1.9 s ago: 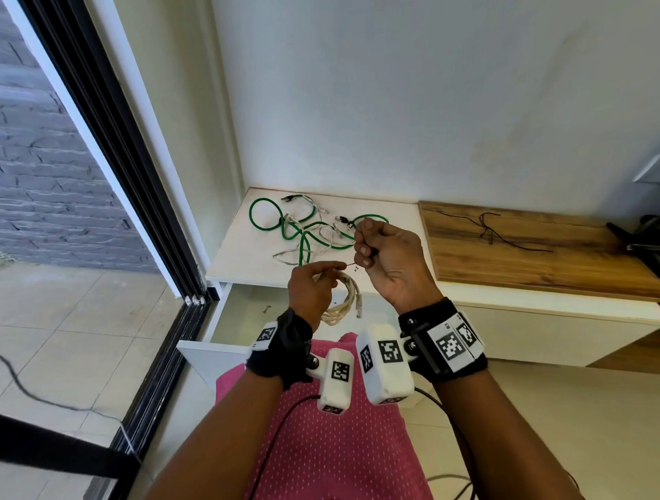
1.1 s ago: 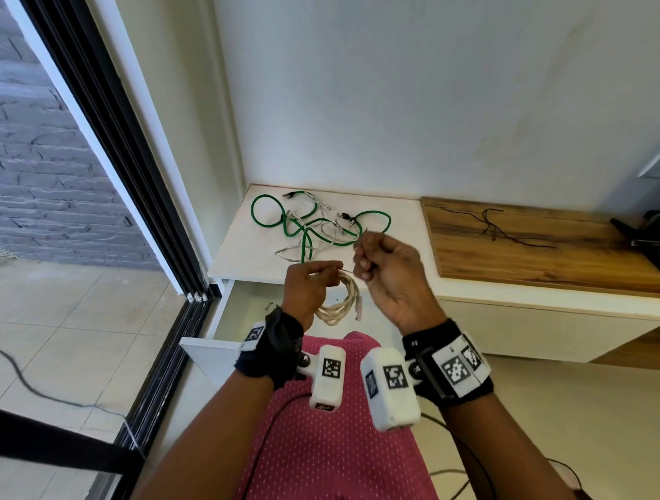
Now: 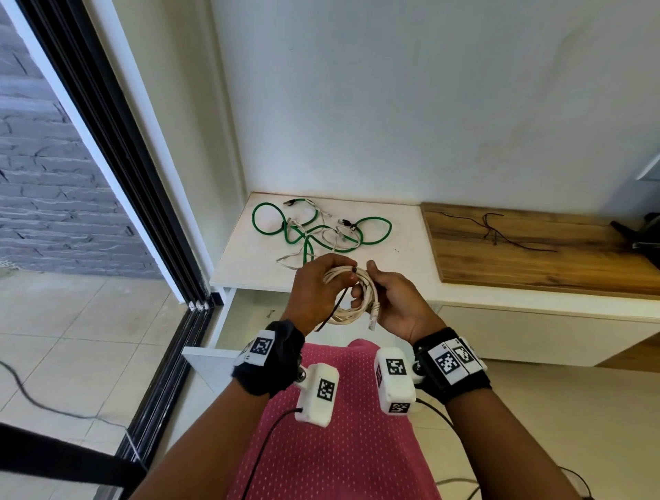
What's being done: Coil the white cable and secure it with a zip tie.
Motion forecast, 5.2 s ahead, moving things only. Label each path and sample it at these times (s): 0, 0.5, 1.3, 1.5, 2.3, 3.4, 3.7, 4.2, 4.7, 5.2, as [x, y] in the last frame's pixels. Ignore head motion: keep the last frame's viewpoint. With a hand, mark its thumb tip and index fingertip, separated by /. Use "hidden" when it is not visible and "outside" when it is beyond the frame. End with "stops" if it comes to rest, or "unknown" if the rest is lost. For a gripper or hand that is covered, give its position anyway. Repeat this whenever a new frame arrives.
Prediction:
white cable: [351, 296] [355, 301] [355, 310] [355, 309] [351, 304] [365, 325] [368, 321] [366, 317] [363, 313] [361, 314]
black zip tie: [340, 299] [359, 278] [368, 252] [362, 269] [346, 294] [379, 282] [382, 275] [374, 290] [369, 287] [367, 287]
left hand: [350, 274]/[354, 265] [351, 281]/[360, 270] [356, 286]/[358, 283] [349, 280]/[353, 271] [353, 283]/[357, 273] [376, 302]/[377, 291] [372, 299]/[376, 291] [375, 299]/[369, 287] [368, 293]/[367, 284] [368, 295]/[366, 285]
right hand: [369, 262]/[351, 280] [359, 280]/[354, 287] [362, 276]/[361, 270] [356, 283]/[357, 274] [379, 277]/[370, 277] [372, 295]/[372, 287] [375, 284]/[375, 276] [385, 287]/[380, 275] [382, 293]/[378, 285] [381, 297]/[374, 285]

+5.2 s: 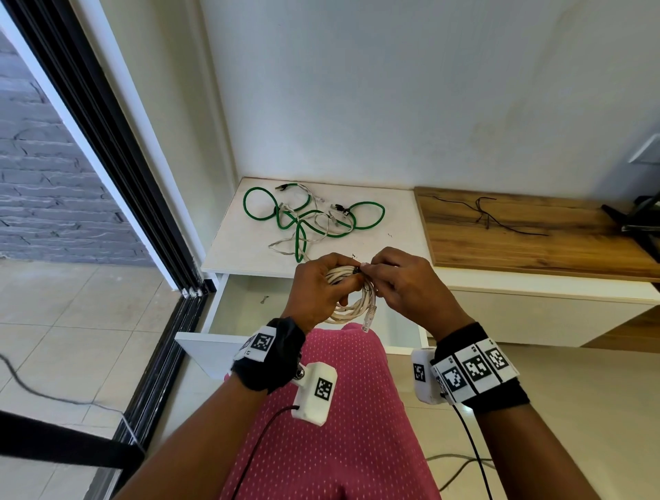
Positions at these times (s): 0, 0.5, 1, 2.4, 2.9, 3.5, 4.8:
white cable: [352, 296] [355, 303] [351, 301] [349, 294] [355, 295] [361, 290] [406, 246]
black zip tie: [358, 269] [365, 278] [361, 275] [354, 269] [360, 268] [357, 266] [415, 239]
left hand: [358, 277]/[357, 268] [366, 287]/[363, 274] [363, 285]/[358, 273] [355, 276]/[349, 268] [350, 262]/[350, 257] [337, 257]/[344, 262] [345, 248]/[348, 249]
right hand: [371, 279]/[365, 267] [372, 271]/[373, 259] [371, 279]/[373, 265] [358, 291]/[366, 256] [364, 276]/[368, 258] [367, 273]/[366, 254] [420, 238]/[422, 258]

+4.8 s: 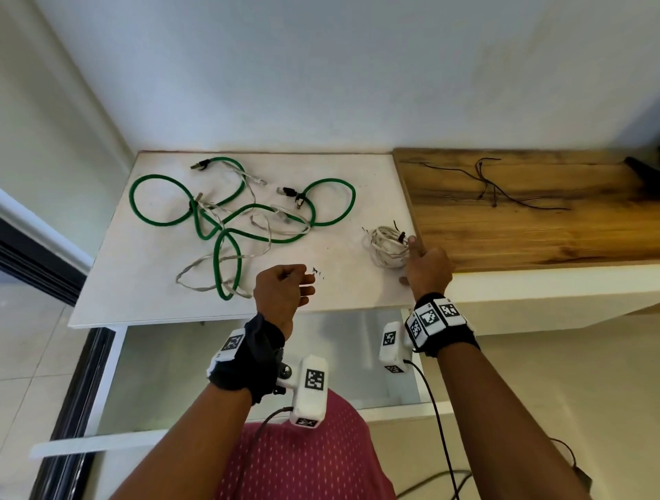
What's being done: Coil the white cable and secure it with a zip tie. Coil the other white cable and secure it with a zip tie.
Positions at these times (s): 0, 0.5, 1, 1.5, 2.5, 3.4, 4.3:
white cable: [242, 227] [242, 227] [242, 235] [269, 238] [237, 295] [277, 225] [289, 237]
green cable: [232, 214] [232, 214] [227, 221] [212, 216] [206, 228] stops
left hand: [299, 270]/[305, 269] [179, 275]/[186, 275] [223, 275]/[221, 278] [146, 258]/[156, 261] [152, 281]/[158, 287] [168, 281]/[160, 274] [193, 306]/[177, 253]
right hand: [408, 235]/[412, 259] [296, 261]/[296, 266] [266, 240]/[262, 246] [357, 212]/[348, 211] [261, 298]/[261, 297] [339, 201]/[335, 202] [442, 225]/[438, 225]

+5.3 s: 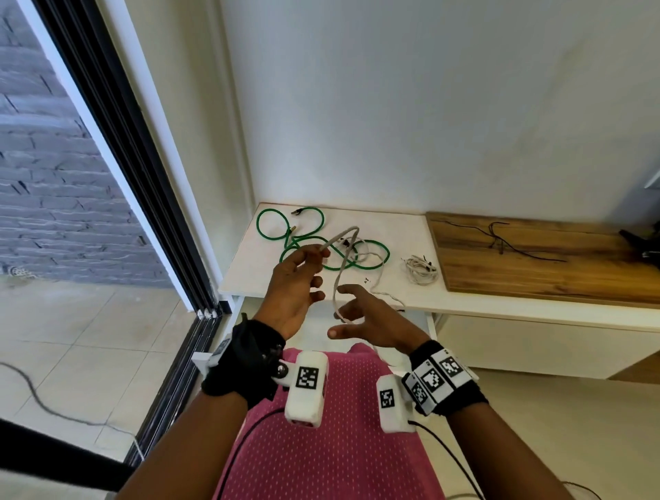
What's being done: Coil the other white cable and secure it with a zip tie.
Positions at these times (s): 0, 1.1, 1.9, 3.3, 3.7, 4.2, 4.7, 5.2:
white cable: [351, 268] [359, 293] [324, 303] [328, 288] [330, 296] [351, 298] [342, 299] [332, 291]
left hand: [321, 258]/[331, 253] [339, 269]/[367, 277] [308, 248]/[333, 260] [291, 235]/[309, 251] [329, 259]/[335, 276] [344, 269]/[350, 288] [329, 280]/[334, 290] [311, 260]/[308, 280]
right hand: [328, 336]/[335, 293] [370, 256]/[369, 266] [342, 349]/[332, 339] [347, 350]/[343, 329] [344, 312]/[328, 297] [363, 264]/[358, 272] [356, 273]/[348, 283] [357, 287]/[356, 289]

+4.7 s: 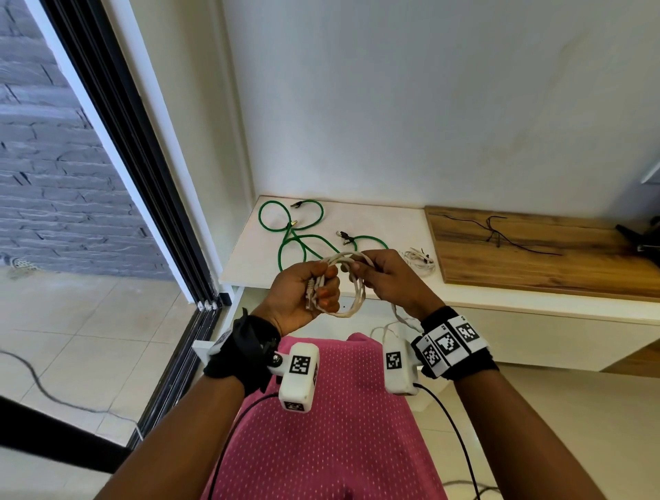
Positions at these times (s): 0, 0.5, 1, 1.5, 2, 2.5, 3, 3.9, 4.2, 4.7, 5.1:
white cable: [339, 286] [329, 278] [301, 265] [346, 297] [348, 305] [349, 312] [336, 299] [345, 305] [345, 311] [332, 281] [332, 282]
left hand: [327, 267]/[331, 276] [309, 248]/[306, 267] [274, 233]/[284, 244] [332, 257]/[345, 290] [338, 270]/[333, 291] [353, 284]/[355, 304] [319, 269]/[314, 290] [335, 276]/[344, 302] [335, 275]/[344, 300] [298, 250]/[317, 264] [306, 250]/[337, 261]
right hand: [353, 261]/[346, 271] [354, 274]/[353, 277] [355, 326]/[349, 314] [349, 281]/[351, 260] [350, 283]/[344, 291] [360, 294]/[354, 293] [366, 327]/[360, 319] [345, 277]/[349, 275] [354, 277]/[359, 276] [368, 283]/[353, 265] [351, 297]/[352, 285]

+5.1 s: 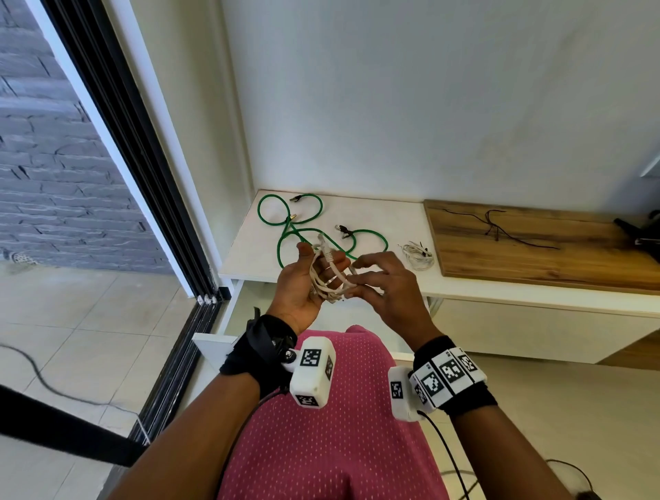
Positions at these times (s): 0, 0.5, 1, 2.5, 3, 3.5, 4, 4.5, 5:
white cable: [331, 273] [329, 270] [343, 281] [344, 294] [335, 272] [346, 288] [348, 277] [338, 271] [348, 274]
left hand: [305, 242]/[335, 253] [335, 252]/[347, 258] [332, 253]/[333, 268] [342, 259]/[348, 273] [314, 237]/[342, 249] [351, 260]/[358, 274] [341, 250]/[341, 254] [323, 237]/[323, 249] [328, 244]/[346, 253]
right hand: [349, 289]/[351, 277] [334, 290]/[337, 288] [345, 277]/[341, 266] [353, 272]/[345, 258] [361, 258]/[367, 260] [348, 277]/[346, 251] [359, 263]/[349, 231] [344, 261]/[345, 239] [364, 260]/[351, 239]

